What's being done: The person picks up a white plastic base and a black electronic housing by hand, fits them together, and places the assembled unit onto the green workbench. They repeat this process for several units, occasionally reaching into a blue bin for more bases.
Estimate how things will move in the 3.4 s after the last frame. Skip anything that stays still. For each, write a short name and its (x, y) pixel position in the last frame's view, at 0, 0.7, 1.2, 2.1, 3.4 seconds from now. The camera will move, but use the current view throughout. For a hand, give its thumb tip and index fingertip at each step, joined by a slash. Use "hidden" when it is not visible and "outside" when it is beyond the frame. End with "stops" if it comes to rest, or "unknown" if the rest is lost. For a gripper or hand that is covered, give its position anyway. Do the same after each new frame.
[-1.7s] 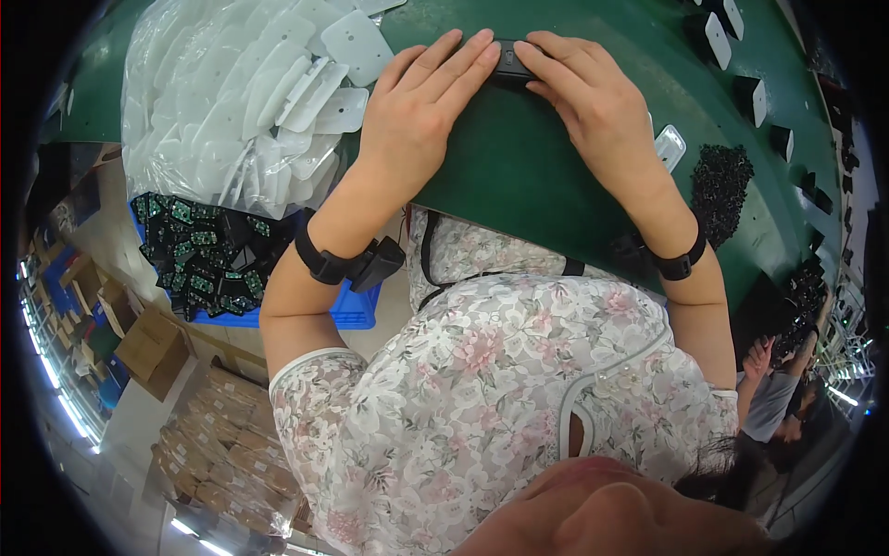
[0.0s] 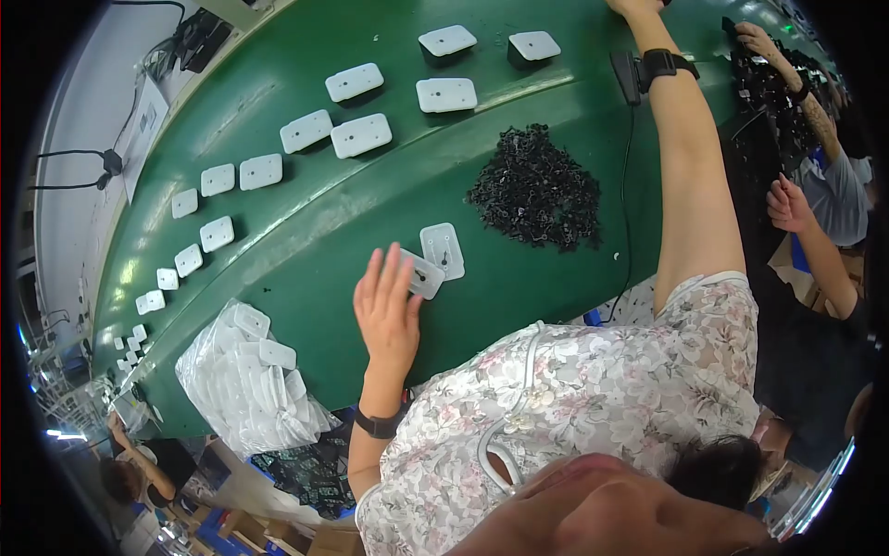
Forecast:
black electronic housing: hidden (392, 202) (373, 188) (367, 273) (385, 226)
white plastic base: (420, 274) (420, 274) (377, 262) hidden (375, 232)
left hand: (409, 290)/(394, 257) (378, 306)/(352, 274) (383, 282)/(358, 256) (350, 299)/(344, 270) (376, 250)/(377, 243)
right hand: outside (405, 212)/(368, 192) (378, 188)/(364, 162) (387, 265)/(353, 263) (368, 237)/(348, 210)

